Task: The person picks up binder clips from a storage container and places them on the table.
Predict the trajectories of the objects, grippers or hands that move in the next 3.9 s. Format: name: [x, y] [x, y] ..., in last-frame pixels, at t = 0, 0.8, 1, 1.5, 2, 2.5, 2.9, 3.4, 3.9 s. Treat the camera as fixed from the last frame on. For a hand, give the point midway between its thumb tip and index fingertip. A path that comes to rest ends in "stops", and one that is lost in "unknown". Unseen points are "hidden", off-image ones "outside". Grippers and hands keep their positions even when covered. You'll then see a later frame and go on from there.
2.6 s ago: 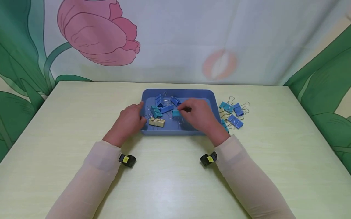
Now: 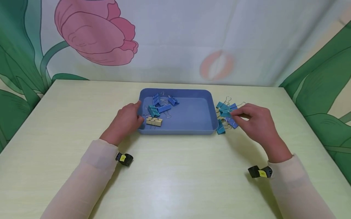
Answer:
teal binder clip: [226, 113] [236, 120] [238, 120] [240, 123] [238, 130] [233, 132] stops
right hand: [223, 116] [232, 121] [233, 122] [235, 123] [232, 128] [228, 131] stops

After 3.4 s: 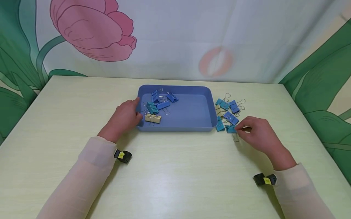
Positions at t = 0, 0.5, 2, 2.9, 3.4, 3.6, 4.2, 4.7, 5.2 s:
right hand: [226, 129] [225, 128] [205, 115] [185, 112] [173, 111] [170, 112] [156, 114] [148, 118] [144, 118]

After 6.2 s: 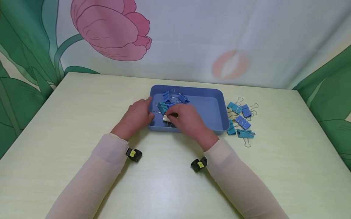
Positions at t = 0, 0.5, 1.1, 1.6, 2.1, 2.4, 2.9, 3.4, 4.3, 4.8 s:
pale yellow binder clip: [168, 119] [177, 119] [185, 114] [197, 111] [216, 107] [224, 107] [238, 106] [250, 104] [259, 113] [258, 118]
right hand: [164, 116] [172, 113] [181, 109] [195, 107] [213, 105] [221, 105] [234, 104] [245, 104] [252, 113] [250, 117]

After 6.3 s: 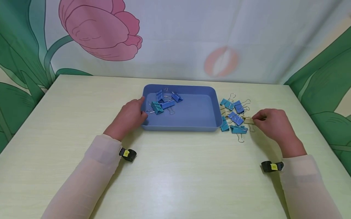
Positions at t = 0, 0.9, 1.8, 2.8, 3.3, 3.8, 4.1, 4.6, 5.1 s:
right hand: [241, 119] [240, 113] [226, 105] [204, 104] [193, 106] [184, 108] [179, 108] [171, 106] [166, 104]

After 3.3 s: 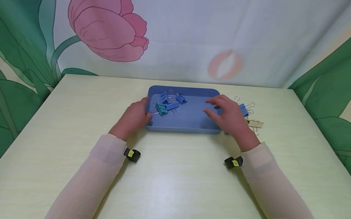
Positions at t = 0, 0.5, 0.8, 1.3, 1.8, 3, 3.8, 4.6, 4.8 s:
blue binder clip: [172, 106] [172, 106] [172, 106] [172, 106] [172, 106] [174, 111] [181, 119] [184, 120] [187, 119]
right hand: [198, 108] [189, 110] [184, 109] [175, 107] [170, 105] [171, 108] [178, 109] [182, 111] [185, 110]

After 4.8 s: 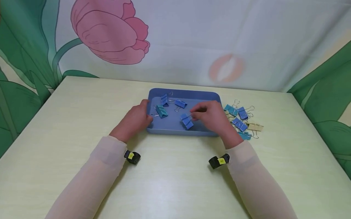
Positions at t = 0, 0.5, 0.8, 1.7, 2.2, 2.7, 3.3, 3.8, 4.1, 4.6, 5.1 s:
blue binder clip: [188, 121] [198, 117] [207, 115] [236, 109] [245, 107] [254, 109] [259, 108] [260, 111] [260, 113] [258, 115] [257, 115]
right hand: [186, 113] [197, 110] [206, 109] [234, 104] [243, 104] [251, 104] [256, 104] [256, 106] [255, 108] stops

